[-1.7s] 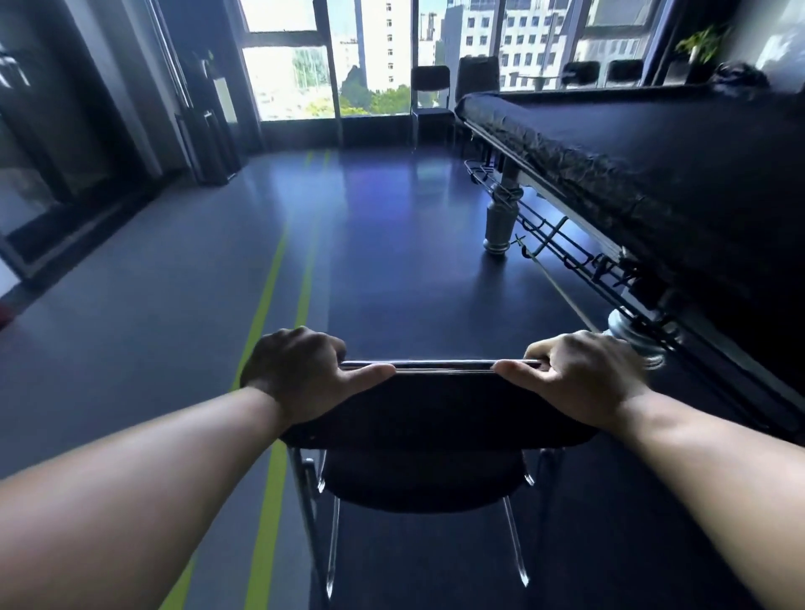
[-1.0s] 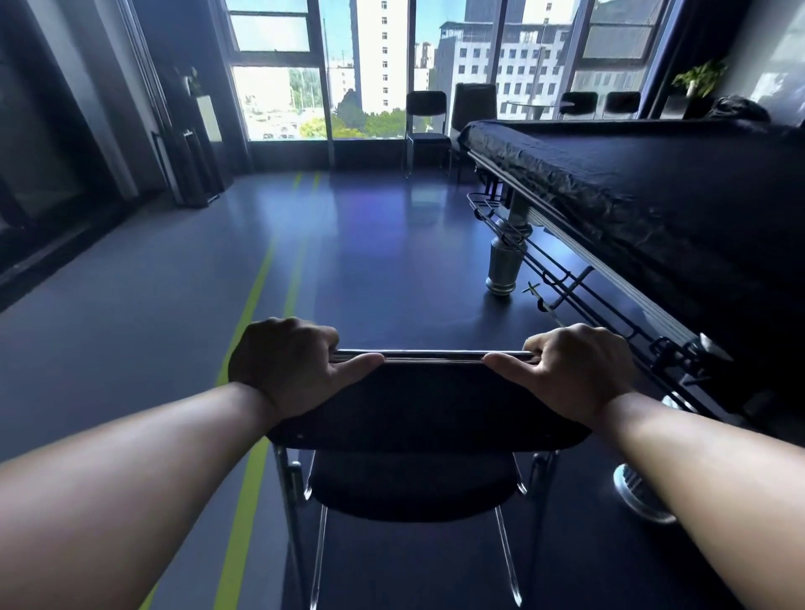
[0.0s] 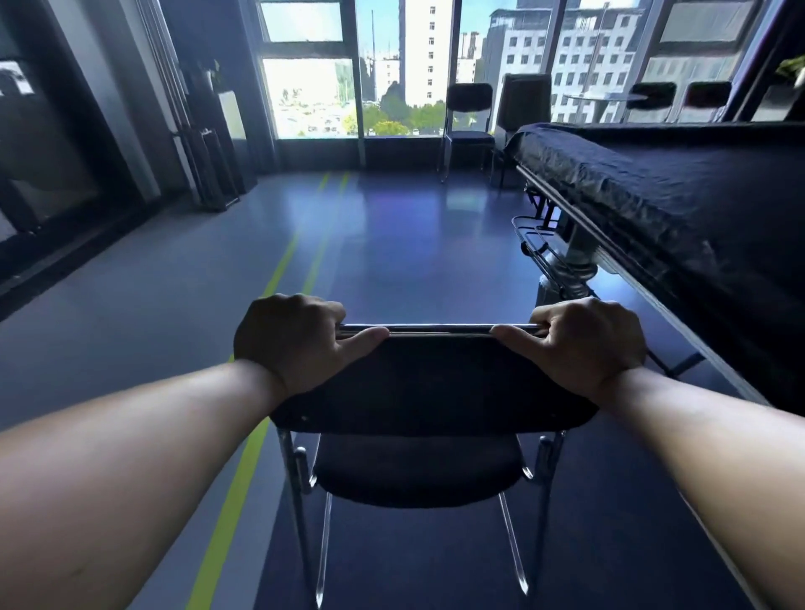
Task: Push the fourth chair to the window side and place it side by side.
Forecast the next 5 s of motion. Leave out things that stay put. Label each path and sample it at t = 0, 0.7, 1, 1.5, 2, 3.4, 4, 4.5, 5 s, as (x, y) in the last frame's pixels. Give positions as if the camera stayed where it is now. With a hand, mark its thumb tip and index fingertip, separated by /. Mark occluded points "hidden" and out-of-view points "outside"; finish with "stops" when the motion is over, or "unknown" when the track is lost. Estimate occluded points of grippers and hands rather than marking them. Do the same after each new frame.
black chair with chrome frame: (421, 443) (424, 289) (414, 247) (413, 215) (410, 177) (403, 129) (400, 120) (398, 115) (400, 110)
left hand: (380, 333)/(312, 337) (388, 222)/(351, 230) (384, 197)/(354, 204) (401, 167)/(380, 178) (393, 144)/(371, 152) (389, 111)/(376, 116) (390, 103)/(379, 106) (390, 95)/(385, 104) (396, 93)/(392, 96)
right hand: (496, 336)/(542, 340) (464, 219)/(487, 237) (439, 198)/(449, 211) (437, 160)/(444, 178) (420, 145)/(442, 156) (407, 112)/(422, 119) (406, 103)/(419, 110) (405, 99)/(415, 106) (405, 95)/(409, 99)

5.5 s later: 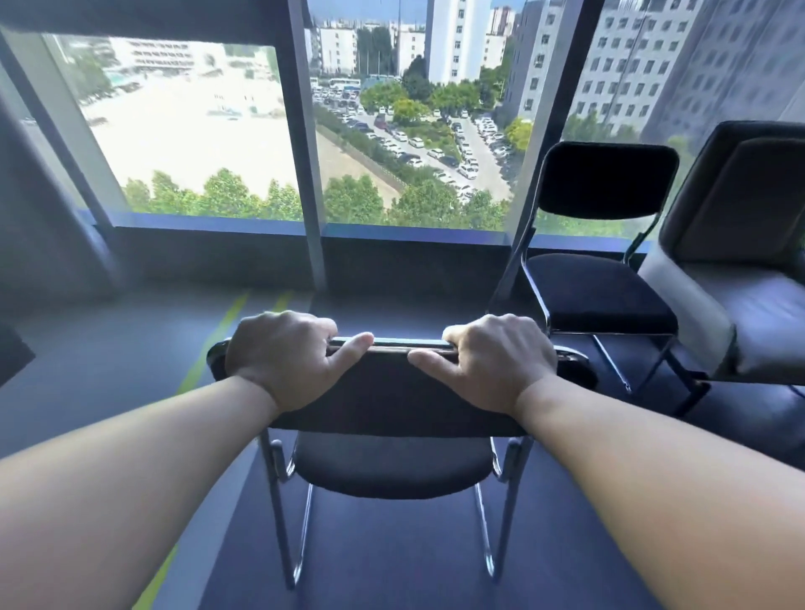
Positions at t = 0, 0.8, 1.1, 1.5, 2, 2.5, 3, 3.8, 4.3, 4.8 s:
black chair with chrome frame: (396, 441) (389, 258) (398, 231) (414, 200) (421, 191) (408, 182) (393, 176) (398, 185) (409, 180) (386, 184)
left hand: (367, 332)/(305, 354) (377, 202)/(343, 216) (394, 183)/(362, 198) (407, 173)/(381, 186) (407, 177)/(392, 196) (400, 175)/(380, 190) (359, 162)/(350, 170) (374, 160)/(363, 180) (378, 174)/(373, 182) (354, 158)/(352, 158)
right hand: (415, 353)/(469, 361) (402, 218)/(431, 232) (419, 192)/(448, 204) (432, 181)/(454, 194) (433, 177)/(455, 195) (427, 183)/(454, 198) (387, 178)/(404, 190) (382, 164)/(371, 142) (368, 173)/(349, 161) (373, 158)/(368, 145)

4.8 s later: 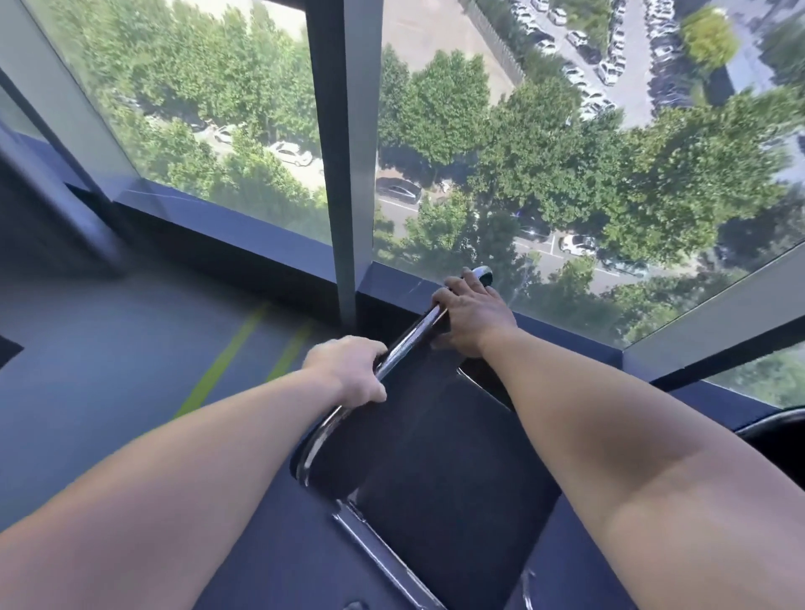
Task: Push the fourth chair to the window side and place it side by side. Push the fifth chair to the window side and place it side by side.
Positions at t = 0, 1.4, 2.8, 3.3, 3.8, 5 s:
black chair with chrome frame: (428, 459) (560, 408) hidden hidden hidden hidden
left hand: (383, 391)/(383, 366) (543, 302)/(542, 292) unknown
right hand: (430, 345)/(431, 297) (613, 329)/(636, 323) unknown

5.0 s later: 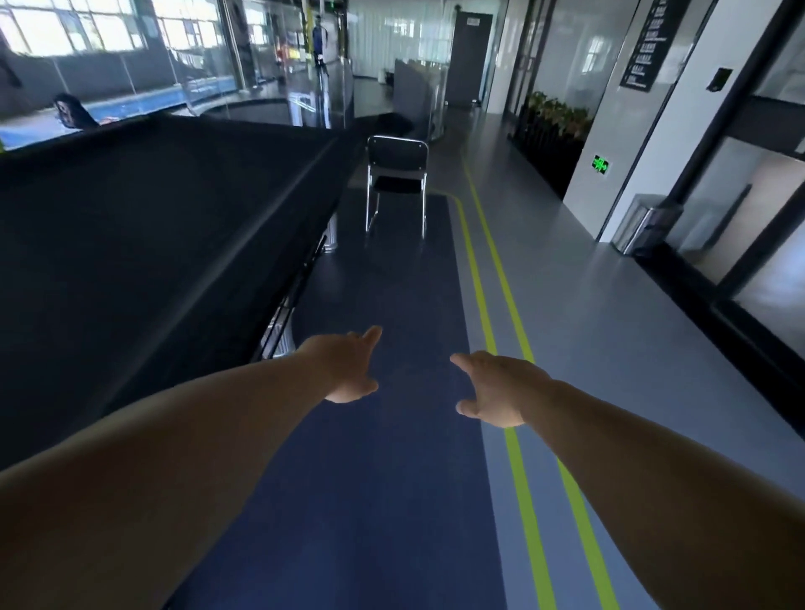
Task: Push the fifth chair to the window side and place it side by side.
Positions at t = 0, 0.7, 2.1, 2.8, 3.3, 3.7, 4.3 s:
left hand: (376, 375)/(380, 317) (397, 196)/(397, 174) (394, 125)/(393, 116) (391, 134)/(389, 132) (387, 141)/(386, 143) (391, 146)/(389, 147) (415, 156)/(412, 158)
right hand: (456, 398)/(451, 344) (428, 200)/(427, 185) (413, 127)/(412, 124) (405, 137)/(406, 135) (404, 143)/(399, 146) (409, 146)/(404, 150) (426, 151)/(426, 150)

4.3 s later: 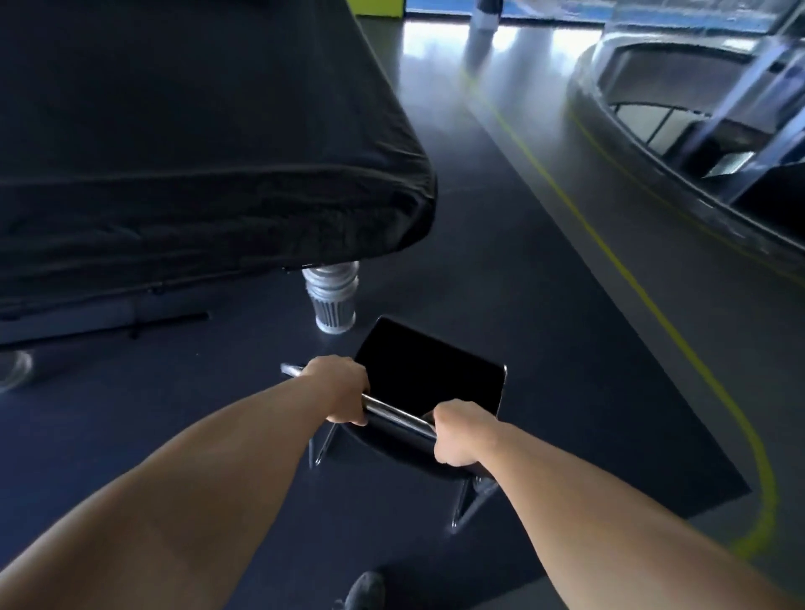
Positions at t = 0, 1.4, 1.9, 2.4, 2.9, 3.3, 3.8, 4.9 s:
black chair with chrome frame: (421, 402) (276, 520) (219, 493) (136, 504) outside outside outside outside
left hand: (363, 417)/(357, 407) (311, 607)/outside (246, 488)/(216, 556) (100, 502)/(57, 583) outside outside outside outside
right hand: (456, 442)/(452, 445) (331, 455)/(325, 466) (256, 427)/(243, 414) (128, 434)/(117, 404) outside outside outside outside

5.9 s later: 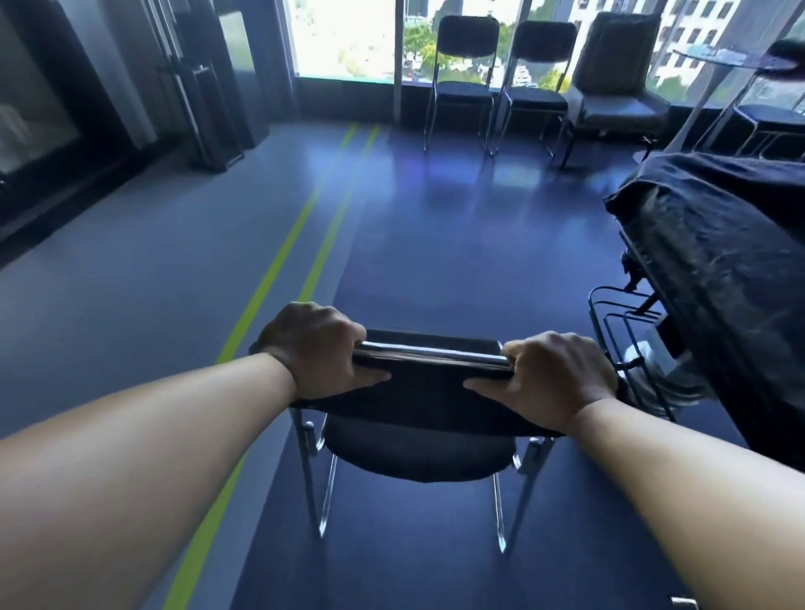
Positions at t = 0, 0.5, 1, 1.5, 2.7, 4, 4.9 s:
black chair with chrome frame: (421, 428) (411, 267) (418, 197) (435, 152) (422, 92) (415, 54) (423, 69)
left hand: (390, 369)/(339, 346) (387, 231)/(355, 219) (401, 173)/(374, 164) (417, 128)/(394, 123) (411, 73)/(394, 72) (404, 36)/(389, 38) (410, 52)/(393, 69)
right hand: (467, 381)/(512, 366) (437, 239)/(479, 243) (440, 178)/(472, 180) (450, 128)/(476, 132) (435, 82)/(450, 79) (424, 43)/(436, 36) (437, 55)/(448, 69)

